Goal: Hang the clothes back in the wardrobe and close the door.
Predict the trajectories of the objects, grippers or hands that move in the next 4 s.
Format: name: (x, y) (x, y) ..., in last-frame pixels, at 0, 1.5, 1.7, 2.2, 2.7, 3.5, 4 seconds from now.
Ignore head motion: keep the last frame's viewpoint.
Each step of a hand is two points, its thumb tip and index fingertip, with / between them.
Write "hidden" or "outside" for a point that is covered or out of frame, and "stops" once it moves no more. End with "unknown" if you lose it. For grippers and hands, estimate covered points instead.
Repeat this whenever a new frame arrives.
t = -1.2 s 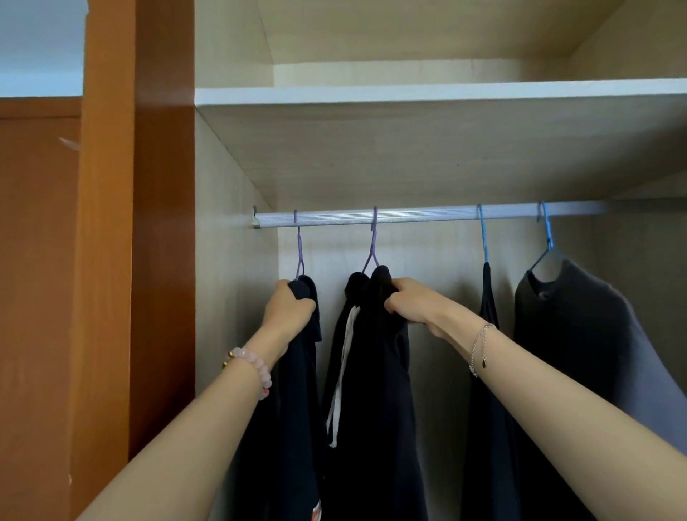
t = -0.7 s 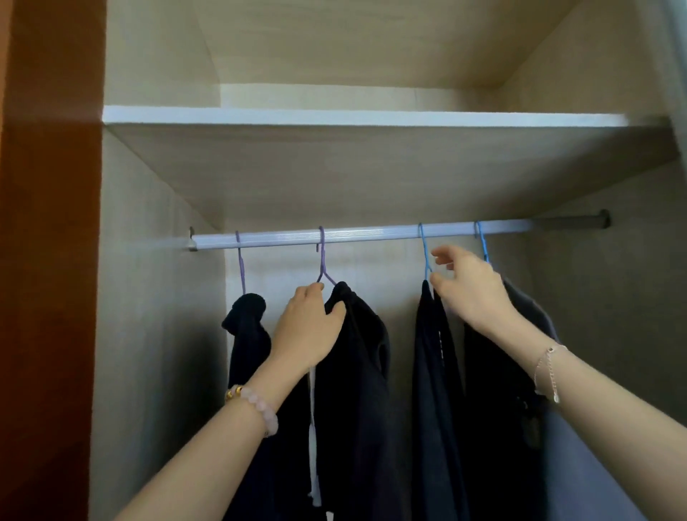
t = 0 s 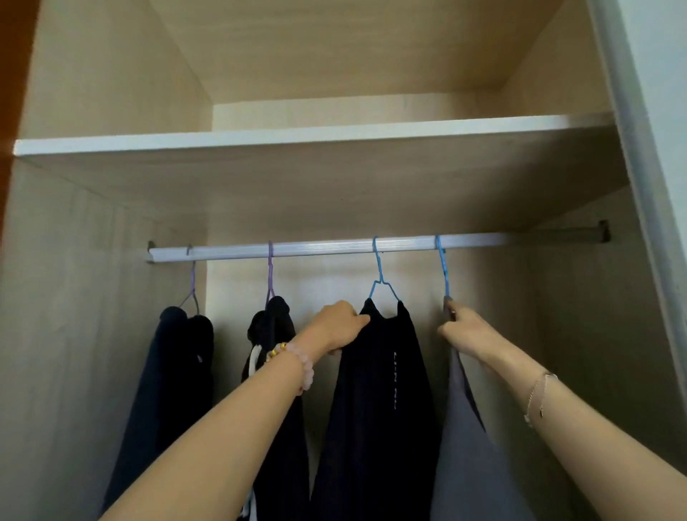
black garment with white drawstring on purple hanger: (281, 430) (281, 430) (281, 430) (281, 430) (255, 424) (245, 442) (245, 442)
black lettered shirt on blue hanger: (378, 414) (354, 422) (367, 423) (348, 427) stops
grey T-shirt on blue hanger: (469, 440) (487, 433) (497, 435) (504, 432) (496, 439) (488, 512) (483, 506)
left hand: (368, 316)/(354, 334) (340, 318)/(338, 341) (348, 317)/(345, 342) (322, 292)/(312, 282) (260, 323)/(264, 316) (335, 473)/(361, 463) outside
right hand: (442, 329)/(436, 308) (463, 326)/(446, 310) (477, 337)/(455, 314) (479, 327)/(477, 313) (481, 337)/(472, 318) (499, 508)/(492, 453) outside

